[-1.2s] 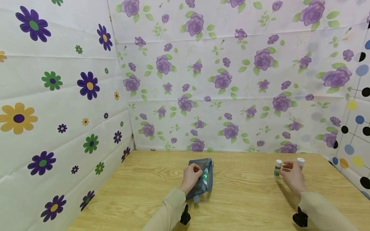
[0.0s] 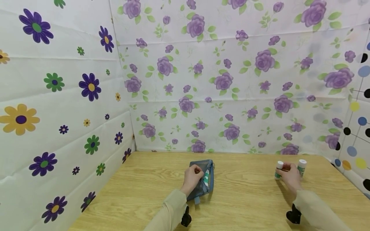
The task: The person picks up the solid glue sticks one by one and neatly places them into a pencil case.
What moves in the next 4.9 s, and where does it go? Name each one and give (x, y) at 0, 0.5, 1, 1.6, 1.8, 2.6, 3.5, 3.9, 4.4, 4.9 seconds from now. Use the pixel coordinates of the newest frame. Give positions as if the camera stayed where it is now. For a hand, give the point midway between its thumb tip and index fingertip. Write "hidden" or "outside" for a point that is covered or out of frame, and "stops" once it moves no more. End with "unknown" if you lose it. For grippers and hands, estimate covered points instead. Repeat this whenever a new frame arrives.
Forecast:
small green and white glue stick: (279, 169) (275, 169) (271, 168) (266, 168) (265, 169) (258, 171) (253, 173) (248, 174) (243, 175) (236, 175)
right hand: (275, 166) (271, 164) (267, 163) (263, 162) (262, 162) (255, 164) (249, 167) (245, 167) (239, 168) (234, 169)

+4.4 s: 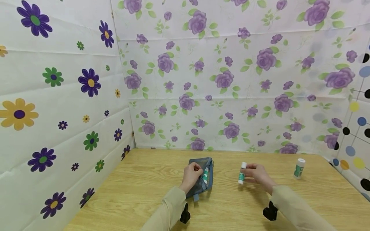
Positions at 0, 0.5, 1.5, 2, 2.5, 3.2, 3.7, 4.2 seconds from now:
small green and white glue stick: (242, 173) (236, 173) (225, 174) (218, 173) (213, 173) (211, 175) (210, 176) (208, 177)
right hand: (239, 167) (233, 167) (222, 167) (215, 167) (211, 167) (208, 169) (208, 170) (207, 172)

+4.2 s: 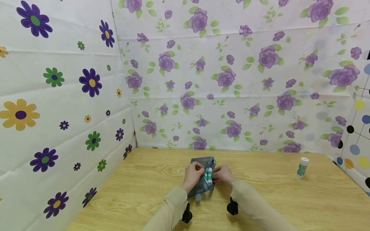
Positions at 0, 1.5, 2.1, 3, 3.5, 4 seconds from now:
right hand: (208, 172) (228, 165) (238, 164) (255, 164) (265, 166) (273, 167)

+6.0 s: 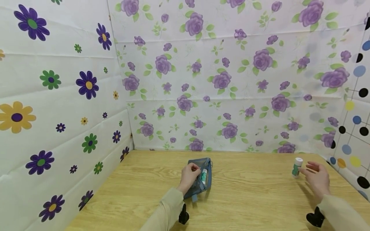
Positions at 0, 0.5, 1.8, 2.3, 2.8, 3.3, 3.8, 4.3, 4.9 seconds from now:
large green and white glue stick: (297, 167) (297, 167) (297, 167) (296, 166) (287, 164) (280, 164) (274, 165) (265, 167) (256, 169)
right hand: (297, 163) (295, 162) (292, 162) (291, 161) (286, 158) (278, 159) (271, 160) (263, 160) (254, 162)

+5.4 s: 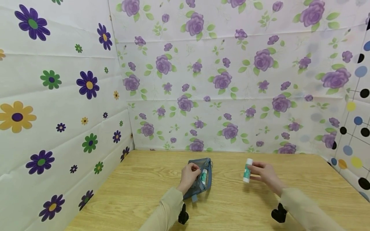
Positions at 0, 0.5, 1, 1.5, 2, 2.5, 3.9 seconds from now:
large green and white glue stick: (247, 171) (241, 171) (231, 173) (223, 174) (216, 172) (212, 173) (206, 177)
right hand: (246, 162) (239, 164) (230, 166) (221, 167) (214, 164) (210, 166) (206, 173)

